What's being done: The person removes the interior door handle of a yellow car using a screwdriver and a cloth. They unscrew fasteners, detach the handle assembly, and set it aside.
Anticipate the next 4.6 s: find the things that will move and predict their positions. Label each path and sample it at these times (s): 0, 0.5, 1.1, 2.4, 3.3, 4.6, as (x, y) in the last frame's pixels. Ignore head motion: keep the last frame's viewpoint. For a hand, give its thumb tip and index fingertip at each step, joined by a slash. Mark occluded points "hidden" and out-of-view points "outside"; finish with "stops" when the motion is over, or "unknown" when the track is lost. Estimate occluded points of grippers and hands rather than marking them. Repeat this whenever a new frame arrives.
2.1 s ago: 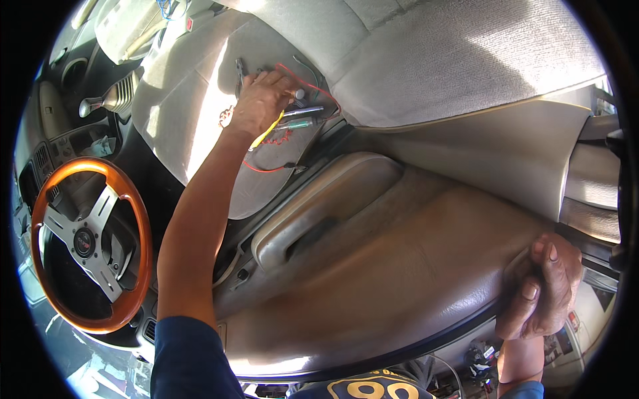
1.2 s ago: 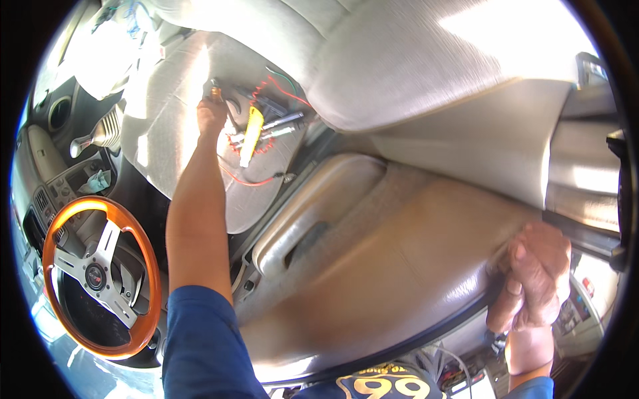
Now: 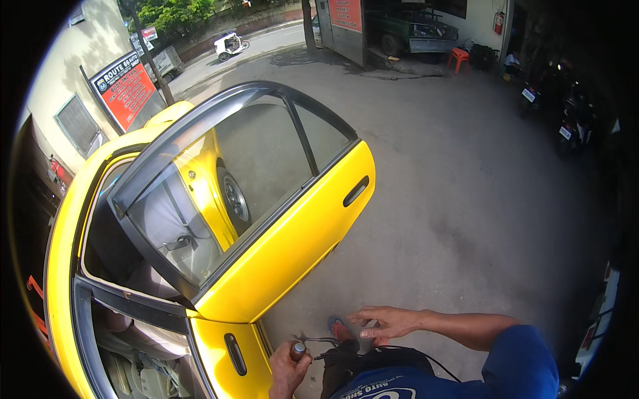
amber-handled screwdriver: (298, 350) (440, 261) (384, 204) hidden hidden (275, 183)
bent metal pry tool: (318, 339) (438, 279) (356, 216) hidden hidden (272, 177)
left hand: (305, 354)/(296, 347) (445, 272)/(443, 268) (389, 209)/(384, 208) (387, 193)/(395, 199) (367, 160)/(374, 165) (273, 180)/(274, 187)
right hand: (361, 333)/(350, 317) (461, 258)/(442, 253) (473, 276)/(470, 279) (441, 134)/(443, 136) (296, 117)/(297, 117) (264, 169)/(270, 180)

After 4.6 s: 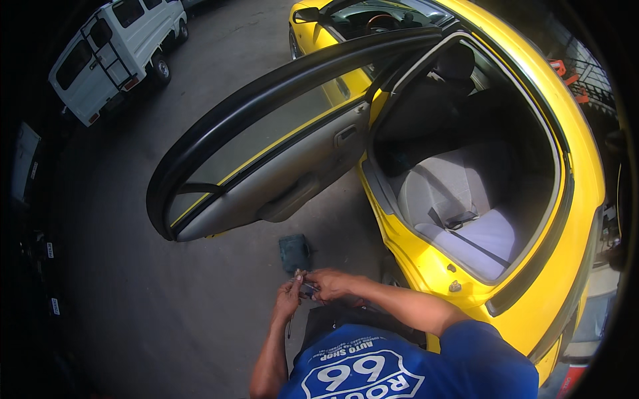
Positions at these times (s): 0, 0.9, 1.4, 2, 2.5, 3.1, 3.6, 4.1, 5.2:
amber-handled screwdriver: (300, 276) (313, 201) (400, 153) (398, 162) (390, 153) (361, 157) (358, 166) (352, 158) (355, 168)
bent metal pry tool: (306, 290) (342, 210) hidden hidden hidden hidden hidden hidden hidden
left hand: (298, 276)/(304, 276) (312, 207)/(317, 199) (398, 157)/(383, 144) (379, 170)/(365, 175) (379, 171)/(373, 173) (369, 161)/(367, 163) (370, 164)/(353, 165) (367, 163)/(356, 158) (359, 185)/(354, 182)
right hand: (314, 298)/(308, 283) (308, 200)/(314, 201) (407, 165)/(394, 164) (402, 165)/(398, 165) (393, 157)/(384, 153) (367, 148)/(355, 154) (339, 140)/(336, 153) (337, 139)/(333, 153) (348, 149)/(340, 158)

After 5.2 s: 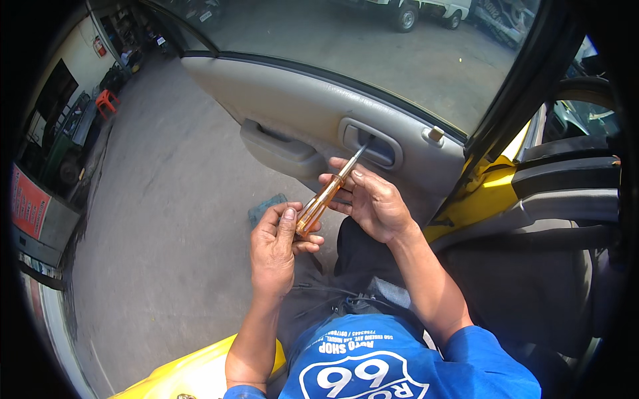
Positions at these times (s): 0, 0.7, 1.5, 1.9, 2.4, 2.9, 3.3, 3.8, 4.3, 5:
amber-handled screwdriver: (327, 195) (333, 195) (337, 196) (337, 197) (332, 191) (333, 196) (336, 194) (424, 253) (476, 296) (452, 292)
left hand: (286, 208)/(301, 206) (312, 228)/(300, 207) (314, 221)/(312, 211) (321, 227)/(307, 209) (316, 224)/(306, 207) (321, 223)/(308, 208) (307, 215)/(315, 214) (368, 145)/(360, 139) (361, 134)/(349, 136) (364, 140)/(354, 148)
right hand: (355, 167)/(337, 165) (352, 162)/(341, 168) (358, 163)/(341, 163) (359, 163)/(343, 167) (348, 163)/(338, 169) (343, 164)/(337, 175) (348, 161)/(335, 170) (421, 235)/(409, 241) (480, 281)/(469, 284) (455, 270)/(447, 277)

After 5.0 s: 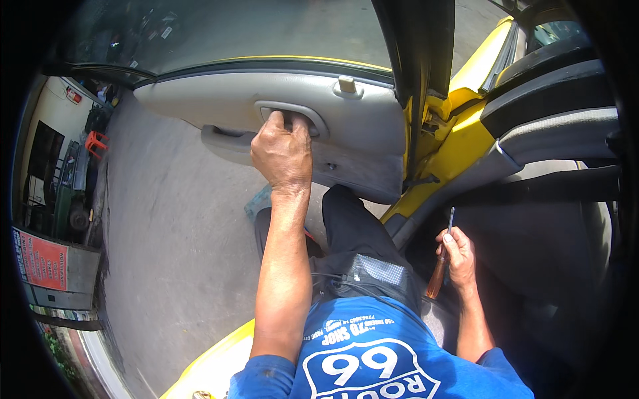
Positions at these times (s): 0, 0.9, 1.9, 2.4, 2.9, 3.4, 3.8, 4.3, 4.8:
amber-handled screwdriver: (441, 261) (458, 266) (434, 283) stops
left hand: (295, 115)/(289, 126) (275, 118)/(277, 123) (431, 258)/(430, 257) (391, 218)/(392, 204) (331, 183)/(333, 174) (319, 200)/(324, 196) (315, 200)/(321, 195) (305, 195)/(309, 191) (307, 159)/(302, 147)
right hand: (445, 234)/(439, 242) (458, 246)/(454, 253) (433, 274)/(433, 272) (440, 252)/(440, 249) (313, 200)/(292, 188) (250, 170)/(245, 160) (209, 194)/(225, 175) (264, 214)/(277, 201) (413, 213)/(434, 217)

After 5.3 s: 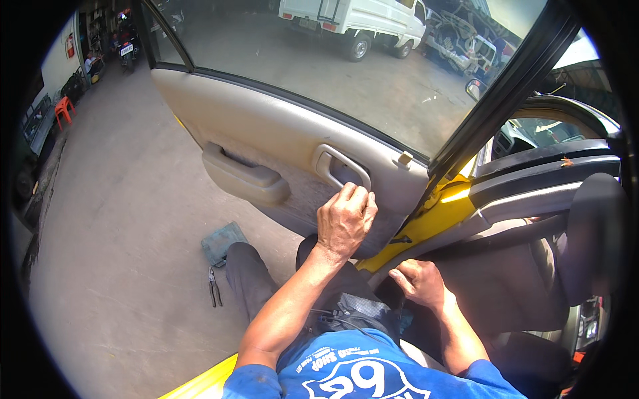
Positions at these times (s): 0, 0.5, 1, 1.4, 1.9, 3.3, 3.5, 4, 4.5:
gray interior door handle assembly: (341, 170) (335, 178) (318, 183) (312, 191) (281, 189) (311, 198) stops
teal-handled flat screwdriver: hidden hidden hidden hidden (400, 321) (346, 187) stops
left hand: (376, 195)/(361, 199) (350, 214)/(339, 207) (309, 168)/(305, 168) (307, 177)/(303, 171) (286, 169)/(279, 161) (306, 181)/(287, 162) (314, 183)/(287, 161) (309, 191)/(285, 166) (313, 195)/(287, 167)
right hand: (392, 275)/(397, 273) (346, 198)/(350, 184) (316, 216)/(326, 189) (336, 232)/(333, 213) (405, 328)/(404, 324) (349, 207)/(345, 188) (352, 210)/(348, 192) (353, 206)/(345, 187) (350, 207)/(343, 191)

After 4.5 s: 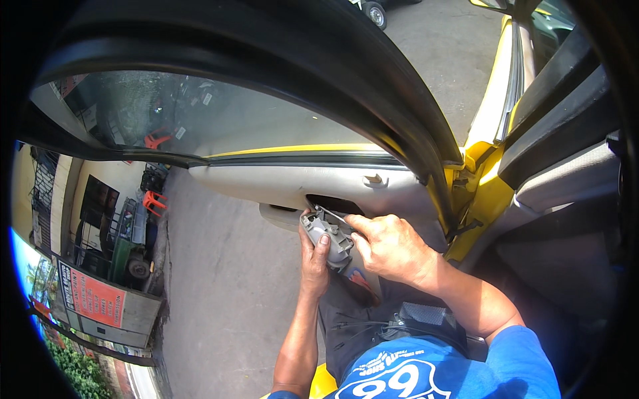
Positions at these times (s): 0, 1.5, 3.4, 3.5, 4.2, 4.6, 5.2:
left hand: (325, 235)/(308, 211) (335, 235)/(326, 212) (342, 240)/(334, 221) (342, 240)/(334, 220) (339, 238)/(331, 216) (334, 237)/(328, 216) (333, 239)/(328, 217)
right hand: (356, 238)/(349, 222) (367, 233)/(355, 210) (355, 248)/(349, 220) (356, 249)/(351, 221) (375, 235)/(358, 209) (370, 238)/(352, 211) (359, 224)/(356, 212)

